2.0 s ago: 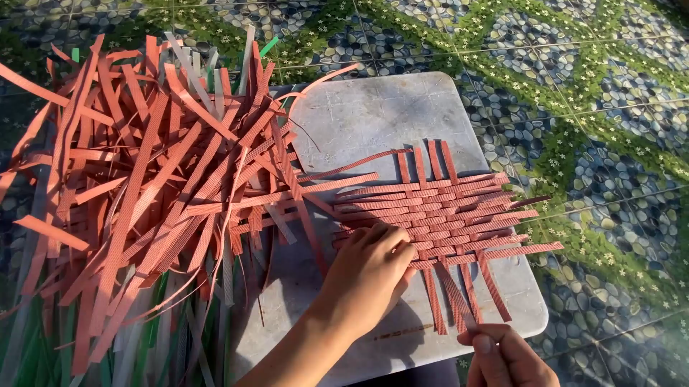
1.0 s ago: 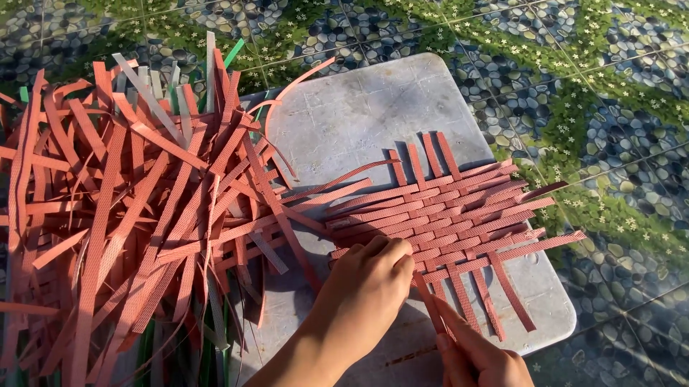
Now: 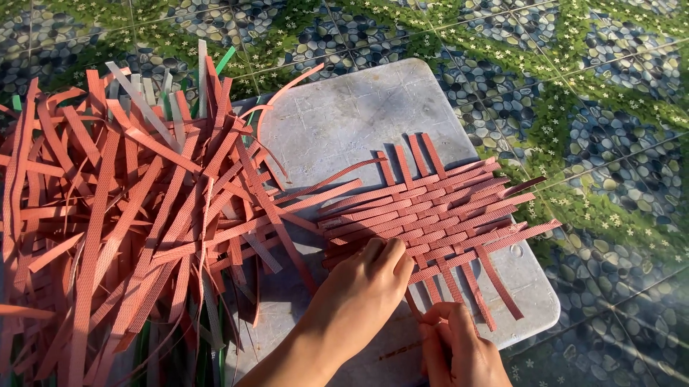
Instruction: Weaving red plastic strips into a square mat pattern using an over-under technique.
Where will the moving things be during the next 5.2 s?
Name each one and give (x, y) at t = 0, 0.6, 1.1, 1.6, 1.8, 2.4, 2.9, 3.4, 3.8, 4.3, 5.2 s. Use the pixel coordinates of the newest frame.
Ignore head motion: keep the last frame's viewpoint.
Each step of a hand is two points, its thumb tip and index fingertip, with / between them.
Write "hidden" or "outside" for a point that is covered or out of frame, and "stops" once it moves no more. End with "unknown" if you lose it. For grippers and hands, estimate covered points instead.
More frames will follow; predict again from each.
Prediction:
red plastic weaving strip: (418, 316) (418, 312) (412, 299) (403, 291) (403, 288) (409, 287) (407, 289) (404, 288) (404, 287) (403, 285) (405, 292)
left hand: (385, 275)/(396, 274) (379, 266)/(388, 275) (395, 265)/(388, 273) (361, 248)/(386, 261) (360, 246)/(381, 262) (387, 251)/(379, 261) (382, 248)/(374, 264) (378, 245)/(381, 258) (375, 248)/(388, 254) (390, 242)/(404, 244) (379, 245)/(391, 257)
right hand: (427, 328)/(426, 326) (425, 327)/(415, 325) (413, 310)/(397, 326) (400, 304)/(394, 330) (400, 299)/(395, 327) (411, 301)/(412, 340) (404, 299)/(403, 342) (400, 286)/(403, 335) (402, 295)/(398, 333) (404, 301)/(396, 309) (408, 310)/(404, 318)

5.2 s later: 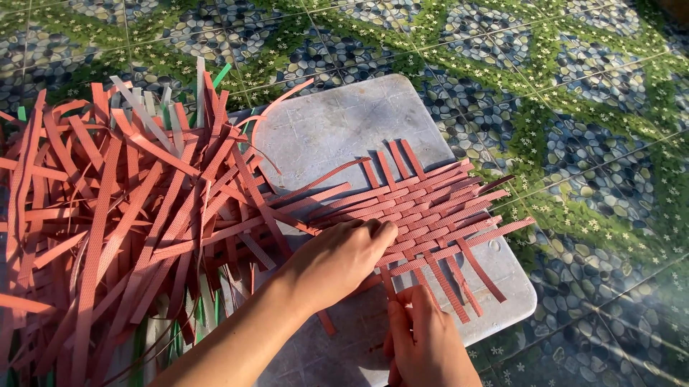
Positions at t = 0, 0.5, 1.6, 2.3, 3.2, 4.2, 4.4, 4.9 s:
left hand: (364, 243)/(375, 254) (349, 269)/(392, 222) (346, 256)/(391, 209) (356, 239)/(384, 219) (377, 229)/(389, 234) (375, 237)/(390, 218) (362, 231)/(386, 215) (360, 242)/(369, 231)
right hand: (392, 305)/(389, 313) (392, 291)/(389, 289) (405, 325)/(397, 284) (404, 315)/(393, 286) (403, 315)/(393, 282) (404, 313)/(393, 283) (403, 314)/(392, 283) (406, 321)/(394, 286)

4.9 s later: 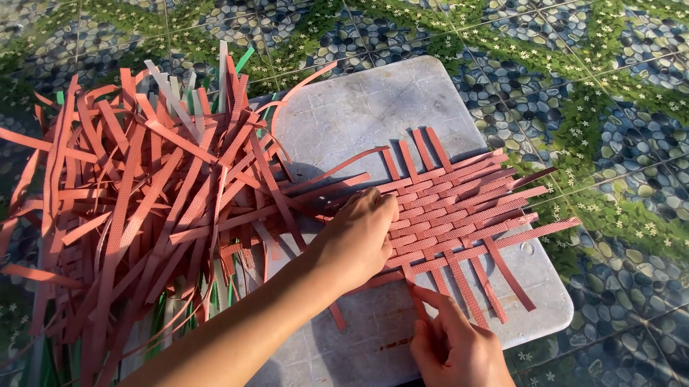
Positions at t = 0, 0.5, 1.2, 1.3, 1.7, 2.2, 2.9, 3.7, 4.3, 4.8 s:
left hand: (377, 241)/(386, 230) (382, 243)/(391, 222) (379, 247)/(391, 217) (379, 244)/(392, 213) (352, 225)/(386, 203) (360, 223)/(375, 202) (370, 233)/(385, 210) (373, 238)/(381, 214) (365, 232)/(383, 214) (371, 233)/(384, 215)
right hand: (422, 329)/(411, 290) (422, 331)/(410, 291) (417, 316)/(407, 278) (418, 314)/(408, 276) (419, 315)/(409, 277) (419, 315)/(409, 277) (419, 330)/(424, 289) (421, 337)/(415, 301) (422, 336)/(410, 312) (422, 335)/(411, 307)

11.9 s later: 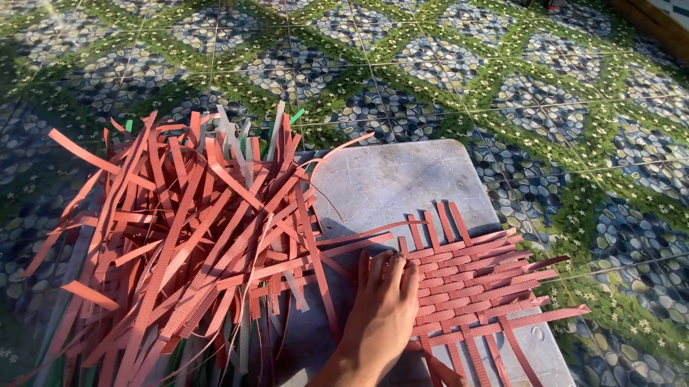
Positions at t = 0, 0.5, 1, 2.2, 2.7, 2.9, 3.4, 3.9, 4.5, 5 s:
red plastic weaving strip: hidden hidden (419, 316) (406, 318) (403, 319) (403, 318) (405, 320) (404, 315) (409, 318) (411, 312)
woven red strip mat: (452, 286) (452, 286) (452, 286) (439, 301) stops
left hand: (408, 293)/(411, 267) (413, 296)/(411, 264) (425, 292)/(414, 263) (425, 373)/(419, 277) (405, 359)/(417, 280) (403, 357)/(415, 280) (421, 368)/(413, 257) (422, 357)/(413, 259) (424, 377)/(413, 259) (422, 380)/(414, 260)

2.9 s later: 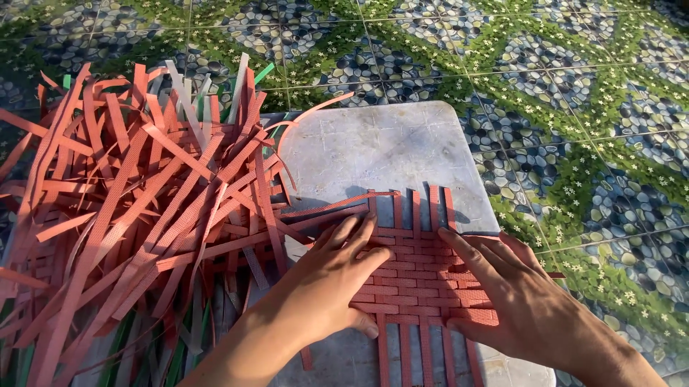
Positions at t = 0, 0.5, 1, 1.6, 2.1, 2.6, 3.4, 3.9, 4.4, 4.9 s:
left hand: (370, 335)/(387, 254) (389, 346)/(386, 230) (390, 335)/(386, 232) (389, 356)/(384, 233) (387, 360)/(386, 233) (388, 358)/(385, 232) (386, 353)/(382, 229) (390, 344)/(383, 224) (390, 347)/(386, 225) (392, 354)/(385, 229)
right hand: (447, 320)/(448, 229) (393, 293)/(393, 233) (396, 288)/(397, 233) (406, 373)/(407, 227) (400, 365)/(407, 219) (396, 354)/(403, 210) (406, 364)/(395, 221) (408, 364)/(397, 213) (405, 356)/(395, 209) (399, 354)/(392, 212)

